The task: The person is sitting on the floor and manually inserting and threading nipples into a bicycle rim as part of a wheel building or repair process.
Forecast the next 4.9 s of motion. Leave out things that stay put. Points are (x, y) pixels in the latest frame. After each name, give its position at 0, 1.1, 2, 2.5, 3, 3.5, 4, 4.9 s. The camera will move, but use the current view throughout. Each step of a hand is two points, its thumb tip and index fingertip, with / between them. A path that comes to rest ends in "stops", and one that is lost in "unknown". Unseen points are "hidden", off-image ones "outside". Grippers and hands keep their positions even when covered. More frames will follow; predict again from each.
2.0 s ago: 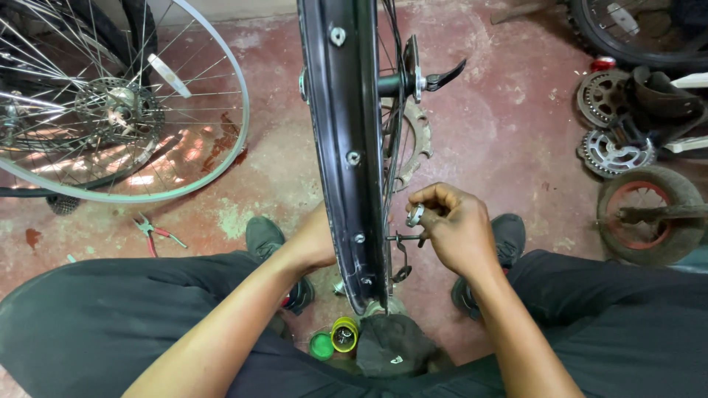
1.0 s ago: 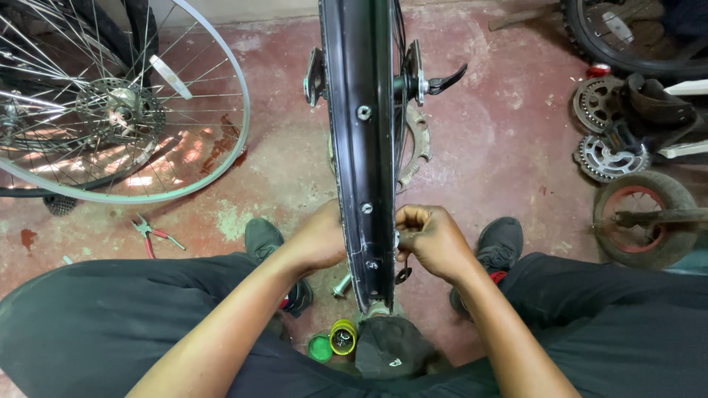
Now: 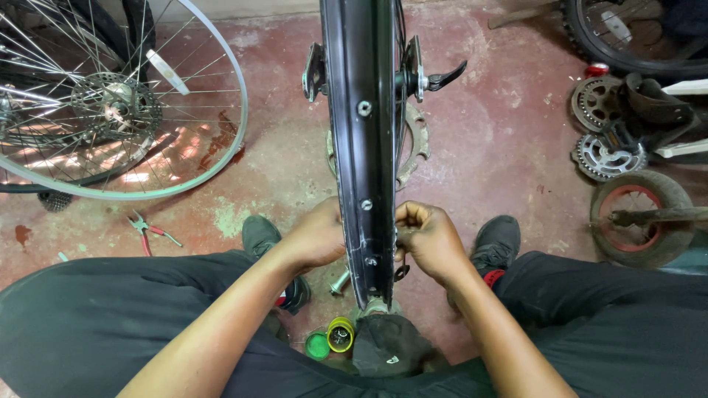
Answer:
black bicycle wheel: (365, 144) (371, 142) (365, 146) (369, 145) (382, 142) stops
round silver spoke wrench: (396, 233) (401, 223) (413, 202) (413, 197) stops
left hand: (371, 236)/(373, 230) (378, 237)/(381, 226) (353, 188)/(359, 221) (342, 185)/(350, 231) (293, 157)/(331, 182) (338, 188)/(350, 142) (337, 184)/(368, 180) (345, 183)/(364, 201)
right hand: (393, 233)/(389, 227) (387, 238)/(398, 236) (407, 207)/(416, 204) (414, 202)/(415, 193) (418, 198)/(415, 191) (417, 200)/(414, 191) (417, 202)/(415, 193) (412, 203)/(410, 195)

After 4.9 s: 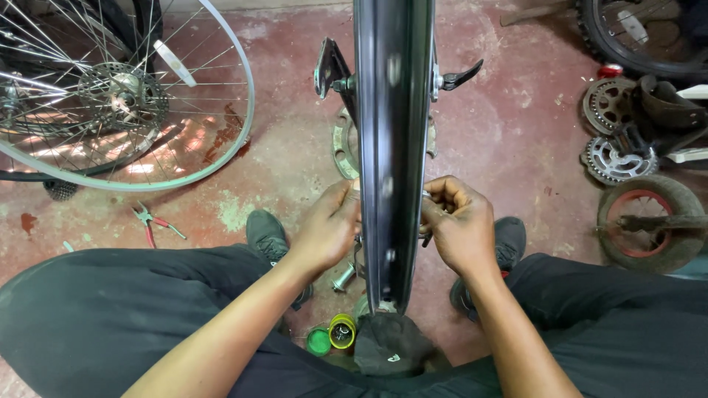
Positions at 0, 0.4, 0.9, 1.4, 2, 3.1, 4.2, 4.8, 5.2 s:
black bicycle wheel: (393, 144) (387, 143) (393, 144) (383, 147) (384, 147) (373, 147) (365, 146) (370, 147) (363, 145)
round silver spoke wrench: (426, 196) (424, 196) (427, 196) (422, 199) (424, 202) (411, 212) (400, 232) (398, 236) (397, 239)
left hand: (354, 181)/(372, 200) (355, 175)/(368, 177) (375, 193)/(368, 176) (377, 204)/(376, 210) (380, 203)/(379, 207) (380, 214)/(378, 214) stops
right hand: (421, 203)/(418, 195) (423, 206)/(418, 196) (426, 203)/(417, 187) (425, 197)/(419, 179) (423, 200)/(422, 186) (409, 208)/(409, 200) (390, 231)/(395, 239) (388, 244)/(396, 249) (391, 252)/(390, 250)

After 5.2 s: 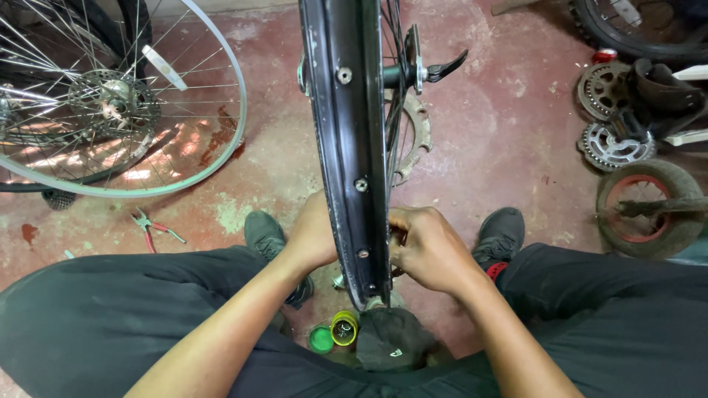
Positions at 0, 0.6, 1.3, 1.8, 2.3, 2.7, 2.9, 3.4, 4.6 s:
black bicycle wheel: (353, 144) (351, 143) (347, 148) (367, 150) (357, 151) (357, 151) (354, 151) (357, 149) (343, 151)
round silver spoke wrench: (392, 237) (389, 231) (419, 195) (413, 202) (396, 227) hidden hidden hidden (418, 194)
left hand: (372, 216)/(374, 218) (378, 219)/(379, 220) (375, 218)/(378, 221) (372, 225)/(376, 227) (368, 217)/(373, 220) (366, 212)/(373, 213) (365, 210)/(373, 209) (362, 203)/(371, 200) (357, 190)/(371, 196)
right hand: (386, 250)/(385, 248) (389, 235)/(386, 217) (413, 204)/(417, 186) (411, 212)/(409, 193) (396, 236)/(385, 222) (391, 246)/(382, 227) (387, 244)/(382, 229) (389, 242)/(383, 228) (421, 193)/(420, 182)

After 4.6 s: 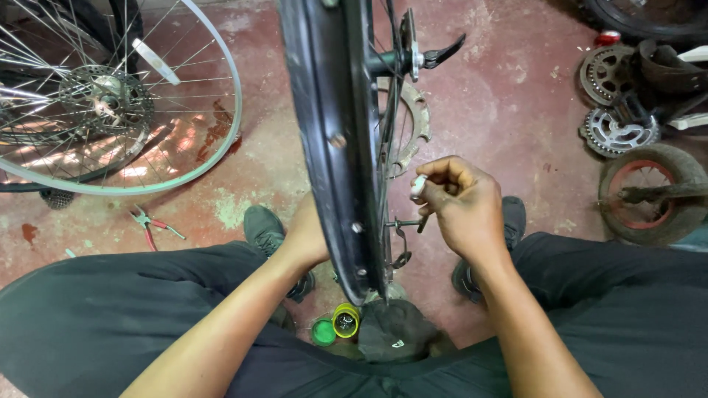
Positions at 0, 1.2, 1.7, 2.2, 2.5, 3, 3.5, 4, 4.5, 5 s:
black bicycle wheel: (341, 144) (350, 145) (358, 146) (374, 145) (370, 145) (375, 145) (367, 145) stops
round silver spoke wrench: (418, 187) (415, 197) (415, 197) (418, 198) (416, 198) (421, 198) (422, 208) (428, 221) (425, 233) (421, 230)
left hand: (355, 183)/(370, 190) (374, 192)/(375, 200) (367, 213)/(366, 222) (329, 167)/(341, 194) (337, 167)/(346, 195) (342, 172)/(348, 192) (343, 175)/(349, 188) (346, 175)/(348, 191) (343, 178)/(349, 195) (342, 182)/(351, 191)
right hand: (421, 186)/(420, 174) (411, 195)/(416, 184) (410, 196)/(415, 184) (418, 198)/(415, 186) (419, 196)/(414, 187) (420, 196)/(416, 189) (425, 208)/(417, 207) (438, 222)/(426, 221) (436, 232)/(424, 236) (432, 229)/(419, 228)

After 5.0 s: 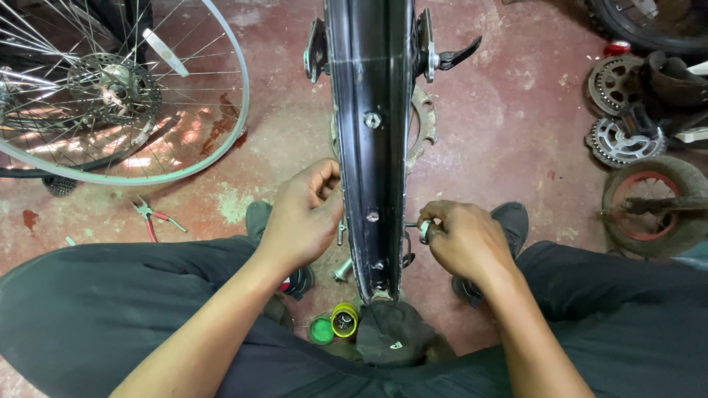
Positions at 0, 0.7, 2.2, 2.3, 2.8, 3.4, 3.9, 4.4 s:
round silver spoke wrench: (425, 231) (434, 207) (437, 181) (434, 181) (430, 185) stops
left hand: (349, 180)/(357, 189) (361, 180)/(375, 185) (331, 160)/(343, 187) (335, 161)/(345, 183) (355, 177)/(358, 177) (336, 174)/(358, 155) (362, 187)/(376, 177) (347, 181)/(366, 190)
right hand: (437, 230)/(424, 228) (437, 209)/(431, 215) (440, 183)/(435, 172) (437, 181)/(439, 169) (434, 182)/(433, 173) (438, 181)/(431, 174) stops

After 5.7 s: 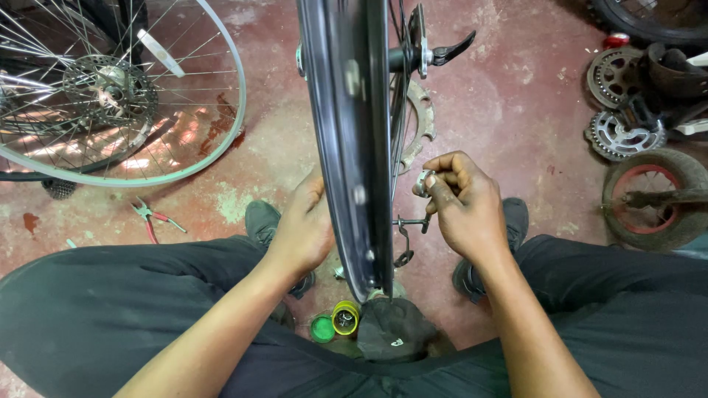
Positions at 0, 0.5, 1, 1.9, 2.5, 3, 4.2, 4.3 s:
left hand: (346, 173)/(363, 190) (343, 169)/(349, 172) (364, 200)/(359, 180) (356, 156)/(359, 144) (361, 181)/(354, 159) (370, 225)/(361, 213) (393, 207)/(384, 194) (391, 207)/(384, 192)

